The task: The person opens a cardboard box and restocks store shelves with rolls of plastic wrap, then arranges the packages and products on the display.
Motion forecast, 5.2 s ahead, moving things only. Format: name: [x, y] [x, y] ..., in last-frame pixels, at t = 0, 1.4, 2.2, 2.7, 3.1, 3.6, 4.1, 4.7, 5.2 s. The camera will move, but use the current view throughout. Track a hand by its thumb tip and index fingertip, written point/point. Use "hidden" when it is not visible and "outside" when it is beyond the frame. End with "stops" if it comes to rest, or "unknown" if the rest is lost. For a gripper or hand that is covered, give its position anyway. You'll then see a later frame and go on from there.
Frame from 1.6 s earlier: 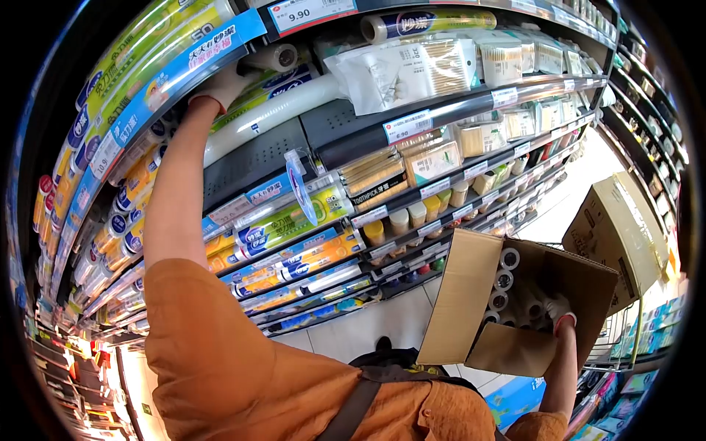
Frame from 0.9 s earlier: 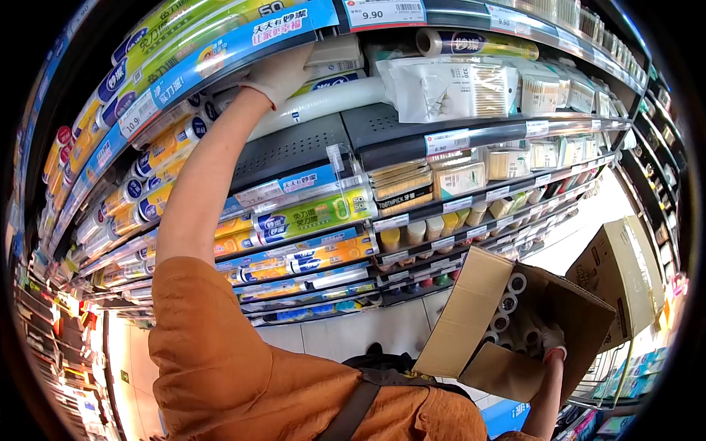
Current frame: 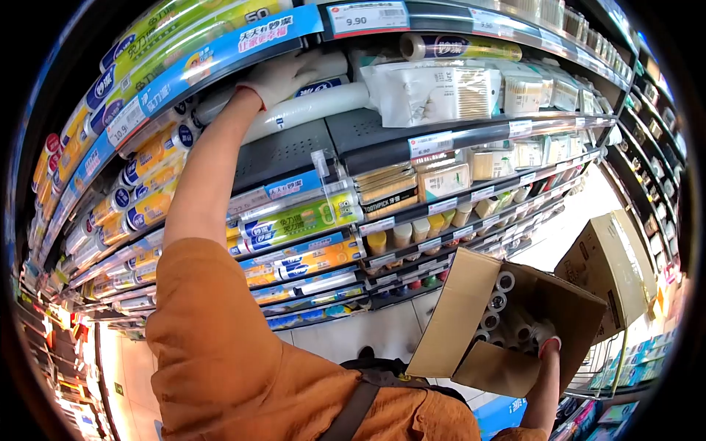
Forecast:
plastic wrap roll: [518, 320] [345, 120] [277, 87] [270, 90] stops
plastic wrap roll: hidden hidden [558, 320] [466, 201] [291, 118] [306, 118] [277, 133] stops
plastic wrap roll: hidden hidden hidden hidden hidden [509, 333] [545, 333] [471, 321] [370, 284]
left hand: [311, 75]/[314, 49] [330, 142]/[368, 90] [274, 95]/[268, 59] [432, 203]/[486, 178] [285, 138]/[297, 91] [282, 125]/[298, 91] [257, 130]/[243, 99] [494, 328]/[478, 286] [363, 297]/[379, 251]
right hand: [528, 322]/[528, 319] [520, 337]/[528, 321] [600, 341]/[605, 322] [580, 278]/[541, 231] [506, 329]/[516, 324] [520, 342]/[520, 326] [573, 356]/[565, 338] [484, 380]/[479, 334] [465, 278]/[489, 210]

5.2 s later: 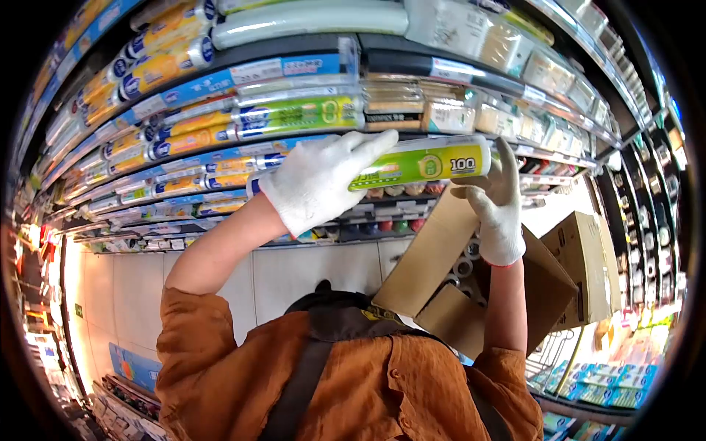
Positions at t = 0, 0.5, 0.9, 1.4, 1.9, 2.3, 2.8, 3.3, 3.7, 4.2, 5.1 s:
plastic wrap roll: [309, 20] [309, 20] [302, 25] [293, 13] [315, 1] outside outside outside [208, 11] [294, 4] [315, 11]
plastic wrap roll: [375, 165] [249, 103] [223, 98] [240, 107] [295, 24] [310, 29] stops
bag of cotton swabs: [469, 33] [469, 33] [471, 35] [485, 32] stops
left hand: [359, 186]/[389, 137] [211, 138]/[217, 67] [196, 132]/[192, 71] [199, 144]/[206, 82] [288, 36]/outside [314, 42]/[334, 9] [306, 2]/outside [307, 2]/outside outside outside/[316, 13] [280, 13]/[273, 3]
right hand: [468, 189]/[498, 139] [403, 38]/[395, 10] [372, 5]/outside [371, 10]/outside outside outside outside [403, 1]/outside [375, 21]/outside [370, 20]/outside [378, 11]/outside

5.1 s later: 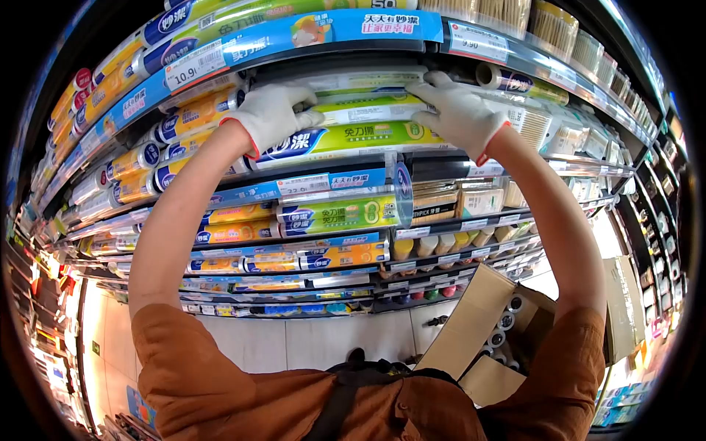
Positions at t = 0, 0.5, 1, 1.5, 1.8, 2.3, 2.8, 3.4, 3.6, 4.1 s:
left hand: [320, 116]/[310, 101] [329, 122]/[314, 111] [319, 107]/[293, 110] [315, 103]/[288, 92] [334, 103]/[315, 99] [336, 102]/[323, 108] [337, 99]/[331, 104] [351, 108]/[330, 104] [351, 113]/[332, 103] [316, 144]/[303, 129]
right hand: [417, 113]/[414, 90] [413, 106]/[425, 101] [404, 120]/[427, 105] [408, 90]/[428, 99] [430, 89]/[438, 98] [419, 92]/[427, 91] [429, 109]/[433, 93] [429, 112]/[427, 87] [431, 110]/[435, 90] [442, 143]/[446, 117]

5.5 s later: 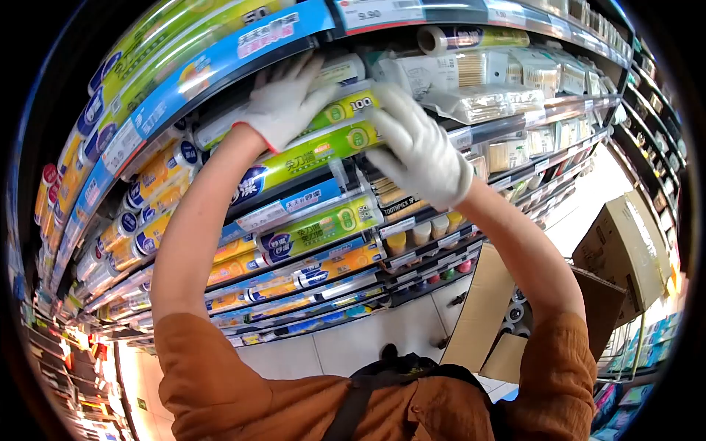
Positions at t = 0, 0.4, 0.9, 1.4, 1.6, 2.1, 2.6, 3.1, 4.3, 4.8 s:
plastic wrap roll: hidden hidden hidden hidden hidden hidden [531, 273] [519, 277] [214, 192] [226, 88]
bag of cotton swabs: [469, 99] [449, 86] [431, 83] [467, 92] stops
left hand: [335, 90]/[320, 59] [331, 101]/[313, 62] [335, 104]/[316, 64] [276, 81]/[264, 68] [277, 86]/[261, 74] [391, 274]/[401, 245] [500, 328]/[504, 321] [518, 305]/[525, 295] [209, 267]/[175, 212] [229, 85]/[219, 82]
right hand: [375, 150]/[372, 116] [450, 124]/[477, 85] [429, 80]/[434, 40] [497, 163]/[507, 121] [518, 230]/[529, 194] [526, 321]/[532, 313] [567, 280]/[571, 274] [511, 274]/[519, 267] [524, 318]/[532, 305] [526, 318]/[535, 300]

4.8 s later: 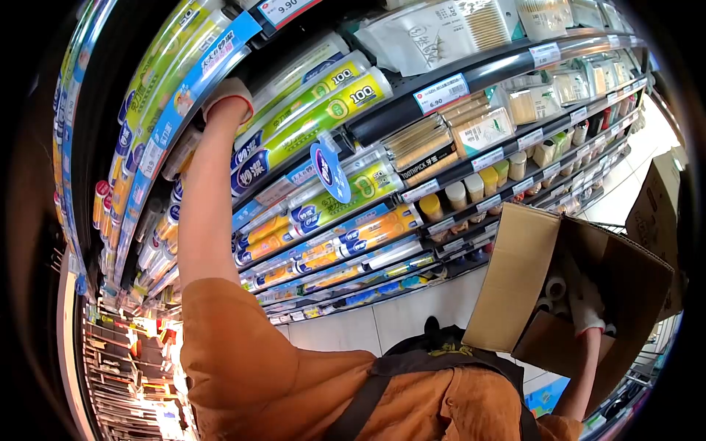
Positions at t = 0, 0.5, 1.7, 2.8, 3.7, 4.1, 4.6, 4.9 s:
plastic wrap roll: [234, 90] [209, 127] stops
plastic wrap roll: [571, 281] [592, 292] [219, 186] [226, 106] stops
plastic wrap roll: hidden hidden hidden hidden hidden [590, 308] [558, 348] [334, 236]
left hand: [237, 87]/[230, 86] [289, 103]/[295, 83] [227, 257]/[193, 249] [262, 133]/[244, 111] [395, 262]/[396, 250] [464, 291]/[472, 277] [490, 360]/[511, 332] [282, 314]/[264, 351]
right hand: [572, 295]/[583, 275] [623, 314]/[629, 294] [557, 304]/[563, 293] [563, 306]/[563, 296] [578, 295]/[575, 277] [607, 309]/[609, 293] unknown

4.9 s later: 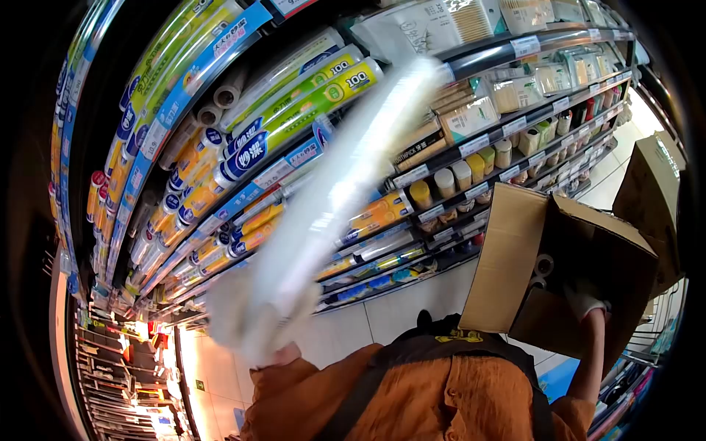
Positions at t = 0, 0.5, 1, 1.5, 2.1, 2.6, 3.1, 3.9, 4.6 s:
plastic wrap roll: [336, 198] [237, 98] [246, 71] [243, 78] stops
plastic wrap roll: hidden hidden [614, 292] [462, 279] [231, 153] [271, 79] [266, 53] [264, 61] [264, 61]
left hand: [286, 276]/[271, 307] [243, 139]/[219, 124] [265, 72]/[260, 52] [369, 327]/[390, 260] [226, 206]/[217, 221] [271, 110]/[271, 100] [291, 56]/[290, 41] [254, 125]/[240, 106] [466, 264]/[480, 258]
right hand: [564, 287]/[570, 279] [568, 276]/[572, 274] [651, 344]/[665, 321] [611, 271]/[581, 232] [548, 234]/[514, 207] [557, 287]/[566, 277] [562, 290]/[567, 278] [566, 288]/[565, 283] [599, 310]/[610, 280]

